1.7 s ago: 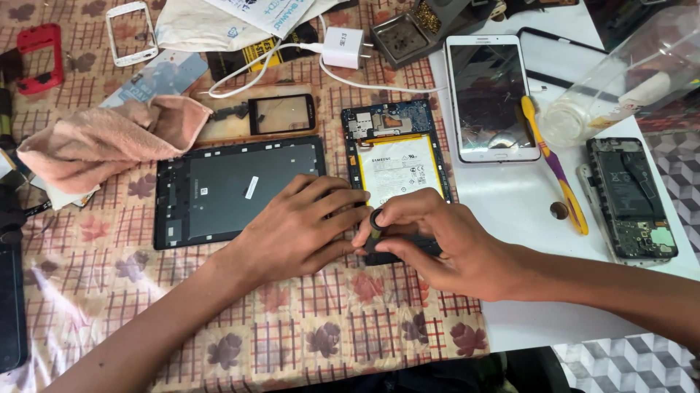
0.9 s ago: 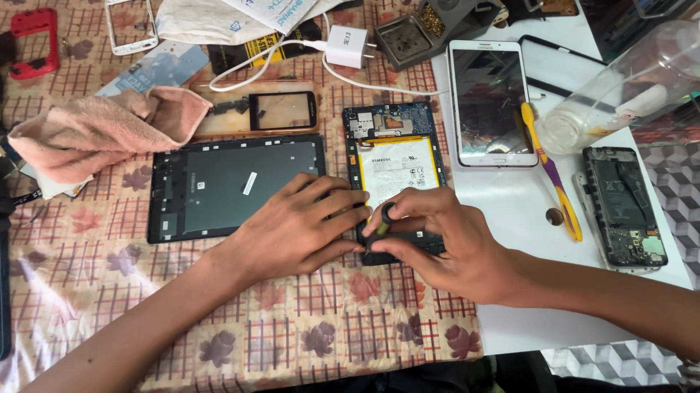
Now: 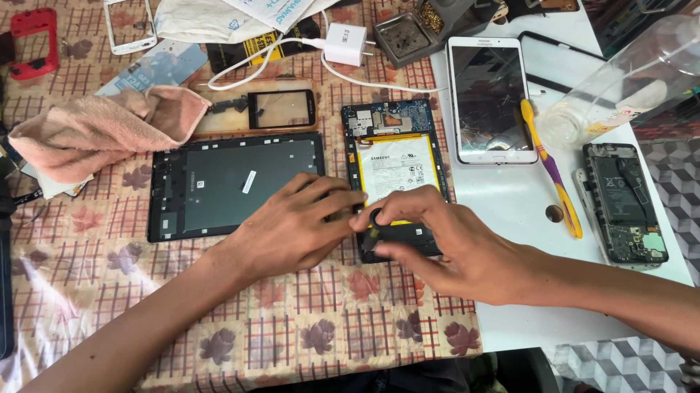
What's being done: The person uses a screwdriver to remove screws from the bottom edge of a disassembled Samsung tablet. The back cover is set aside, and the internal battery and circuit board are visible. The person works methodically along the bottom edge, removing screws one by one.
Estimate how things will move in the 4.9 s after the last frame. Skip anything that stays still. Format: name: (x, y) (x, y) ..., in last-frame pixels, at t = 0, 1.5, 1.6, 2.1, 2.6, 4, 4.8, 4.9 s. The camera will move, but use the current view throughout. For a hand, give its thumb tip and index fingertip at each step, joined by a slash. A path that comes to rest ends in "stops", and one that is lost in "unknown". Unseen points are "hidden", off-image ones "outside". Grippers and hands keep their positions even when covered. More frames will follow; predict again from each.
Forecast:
green and black precision screwdriver: (373, 231) (382, 230) (382, 230) (383, 228) (400, 217) (405, 207) stops
left hand: (342, 237)/(355, 223) (339, 253)/(352, 245) (340, 253)/(353, 245) (341, 253)/(355, 243) (353, 259)/(360, 247) (357, 236)/(357, 219) (354, 249)/(362, 244) (356, 251)/(361, 245)
right hand: (387, 255)/(386, 217) (392, 249)/(399, 216) (392, 249)/(399, 216) (393, 248)/(401, 212) (408, 235)/(427, 193) (414, 227)/(436, 184) stops

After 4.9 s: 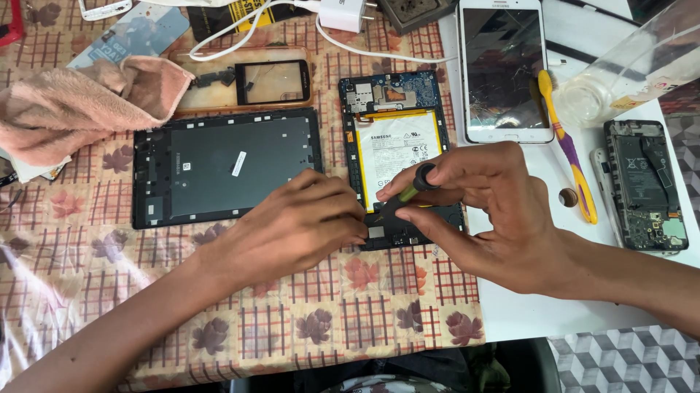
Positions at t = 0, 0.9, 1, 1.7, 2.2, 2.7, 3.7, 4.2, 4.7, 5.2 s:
green and black precision screwdriver: (405, 196) (407, 191) (408, 191) (447, 157) (493, 161) (492, 165) (494, 169) (524, 135) (509, 160) (505, 194)
black plastic circuit board cover strip: (408, 229) (408, 229) (408, 229) (408, 229) (408, 229) (408, 229) (409, 226) (375, 147) (387, 169) (409, 223)
left hand: (353, 238)/(359, 232) (302, 155)/(298, 147) (304, 155)/(301, 148) (342, 219)/(358, 212) (363, 261)/(366, 215) (363, 257)/(366, 213) (382, 261)/(390, 189) (353, 202)/(359, 156) (356, 220)/(362, 177) (374, 245)/(382, 210)
right hand: (413, 216)/(439, 170) (417, 211)/(441, 168) (419, 210)/(443, 167) (446, 169)/(479, 109) (492, 170)/(526, 113) (490, 173)/(524, 118) (497, 177)/(532, 123) (528, 137)/(576, 87) (513, 146)/(502, 116) (458, 215)/(449, 204)

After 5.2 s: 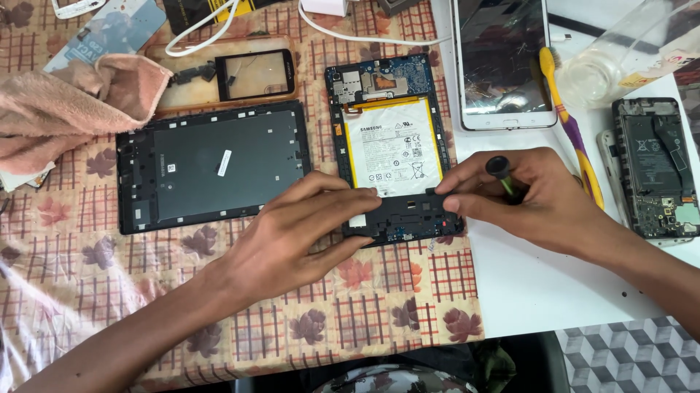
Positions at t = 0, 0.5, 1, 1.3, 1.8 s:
green and black precision screwdriver: (506, 183) (605, 83) (582, 124) (540, 135) (482, 233)
black plastic circuit board cover strip: (402, 218) (483, 111) (494, 120) (490, 142) (497, 137)
left hand: (367, 242)/(373, 206) (363, 227)/(367, 188) (354, 220)/(364, 194) (367, 246)/(377, 213) (369, 270)/(377, 237)
right hand: (456, 207)/(447, 195) (541, 101)/(538, 85) (537, 139)/(544, 136) (502, 163)/(539, 133) (457, 231)/(442, 212)

